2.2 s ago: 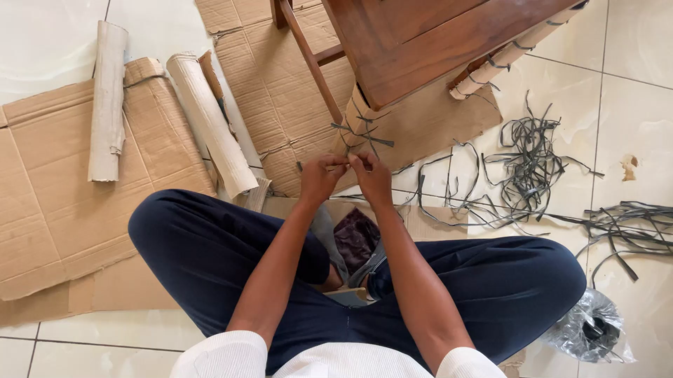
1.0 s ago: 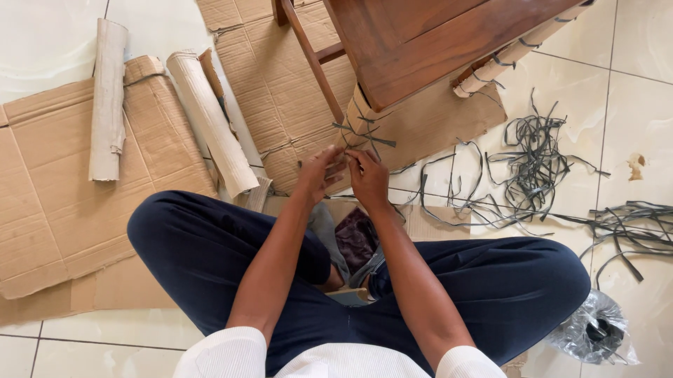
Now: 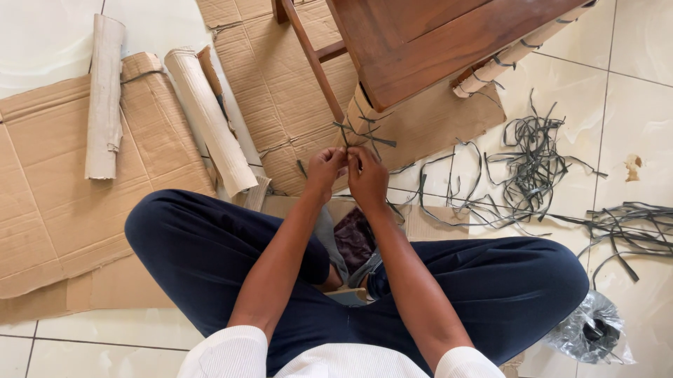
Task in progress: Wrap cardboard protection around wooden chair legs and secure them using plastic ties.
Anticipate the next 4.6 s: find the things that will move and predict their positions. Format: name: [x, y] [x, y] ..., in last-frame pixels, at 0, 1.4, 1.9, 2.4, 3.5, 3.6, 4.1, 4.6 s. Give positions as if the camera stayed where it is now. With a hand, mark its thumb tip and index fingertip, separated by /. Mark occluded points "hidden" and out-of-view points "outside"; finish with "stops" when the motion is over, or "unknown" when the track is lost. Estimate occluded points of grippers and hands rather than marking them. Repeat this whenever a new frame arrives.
left hand: [341, 147]/[346, 153] [341, 152]/[341, 150] [344, 153]/[342, 153] [346, 155]/[343, 154] [357, 192]/[356, 190] [360, 192]/[358, 190] stops
right hand: [352, 155]/[351, 150] [362, 153]/[361, 158] [364, 152]/[360, 152] [372, 149]/[369, 149] [424, 179]/[423, 174] [403, 191]/[404, 185] [386, 195]/[386, 193] [401, 199]/[406, 186]

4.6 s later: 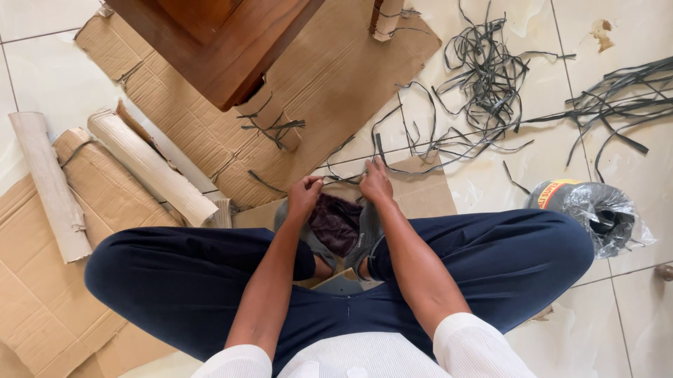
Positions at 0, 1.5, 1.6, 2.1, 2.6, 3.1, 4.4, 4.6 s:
black plastic tie: [341, 178] [325, 169] [323, 168] [308, 168] [303, 161] [335, 148] [274, 125] [272, 134]
left hand: [321, 180]/[323, 180] [306, 165]/[310, 164] [311, 167]/[314, 167] [285, 166]/[289, 169] [287, 162]/[288, 160] [264, 133]/[251, 119] [253, 129]/[258, 132] [263, 146]/[267, 148]
right hand: [365, 174]/[367, 159] [345, 181]/[343, 174] [333, 180]/[332, 171] [332, 173]/[337, 170] [317, 165]/[316, 171] [315, 114]/[315, 116] [312, 116]/[316, 115] [310, 123]/[310, 124]

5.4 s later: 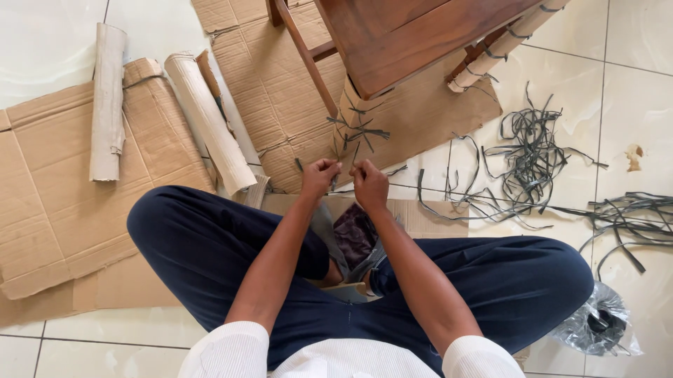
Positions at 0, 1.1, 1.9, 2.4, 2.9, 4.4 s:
right hand: [356, 167]/[356, 166] [340, 189]/[340, 186] [345, 163]/[346, 157] stops

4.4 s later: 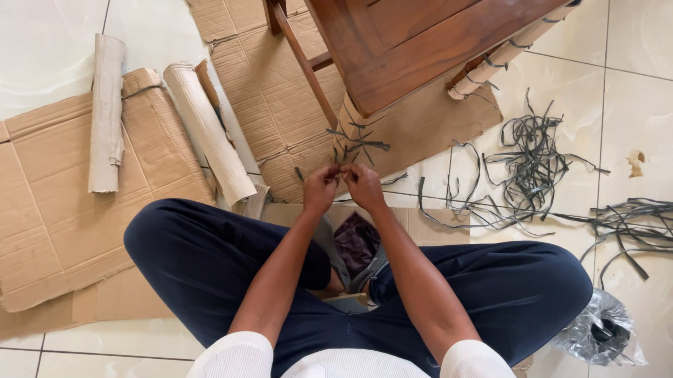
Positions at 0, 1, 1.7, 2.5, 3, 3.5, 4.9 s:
left hand: [336, 176]/[337, 165] [328, 157]/[321, 158] [324, 152]/[319, 153] [329, 174]/[329, 171] [336, 172]/[329, 173] [334, 161]/[333, 164] [331, 164]/[332, 159]
right hand: [345, 174]/[345, 169] [360, 169]/[356, 162] [356, 174]/[353, 168] [346, 175]/[343, 167] [338, 173]/[339, 164] stops

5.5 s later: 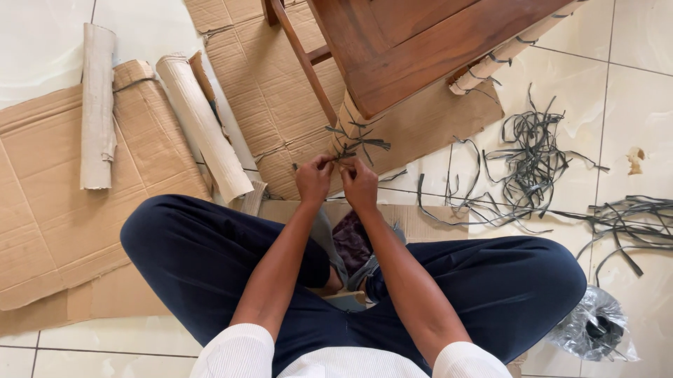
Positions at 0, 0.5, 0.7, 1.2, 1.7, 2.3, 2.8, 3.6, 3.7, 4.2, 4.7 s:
black plastic tie: [339, 158] [338, 156] [339, 157] [342, 156] [350, 148] stops
left hand: [331, 161]/[330, 157] [333, 160]/[331, 158] [333, 159]/[331, 158] [334, 158]/[331, 160] [354, 175]/[352, 174] [378, 194]/[376, 192] [381, 194]/[379, 192] [384, 198]/[382, 196] [387, 202]/[386, 198] [398, 241]/[405, 217] [398, 239]/[403, 216]
right hand: [342, 166]/[344, 162] [350, 163]/[349, 166] [350, 163]/[348, 166] [354, 163]/[350, 166] [384, 174]/[374, 177] [421, 186]/[422, 185] [441, 201]/[453, 198] [432, 202]/[434, 198] [433, 201]/[435, 198] [470, 179]/[480, 177] [479, 155]/[491, 139]

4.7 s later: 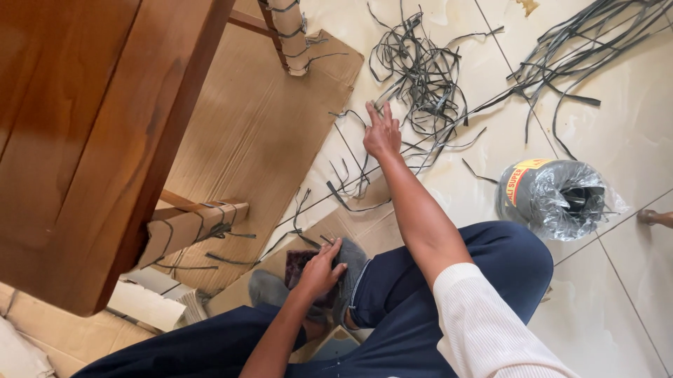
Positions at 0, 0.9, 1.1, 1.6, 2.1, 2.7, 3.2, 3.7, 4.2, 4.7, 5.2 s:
black plastic tie: [375, 108] [308, 210] [297, 228] [298, 233] [302, 223] [293, 221] [288, 218] [269, 204] [283, 214] [267, 216] [261, 226]
left hand: [345, 266]/[338, 237] [298, 226]/[298, 218] [292, 220]/[302, 222] [289, 227]/[289, 225] [297, 241]/[295, 234] [266, 237]/[276, 233] [253, 228]/[258, 229] [243, 231]/[225, 226] [249, 238]/[208, 214] [252, 238]/[228, 221] [242, 228]/[235, 231]
right hand: [368, 127]/[369, 103] [311, 218]/[309, 213] [292, 242]/[289, 235] [294, 254]/[294, 248] [298, 219]/[303, 221] [302, 208]/[295, 209] [294, 210]/[288, 213] [273, 192]/[270, 186] [261, 205]/[246, 200] [260, 208]/[259, 204] [261, 237]/[259, 233]

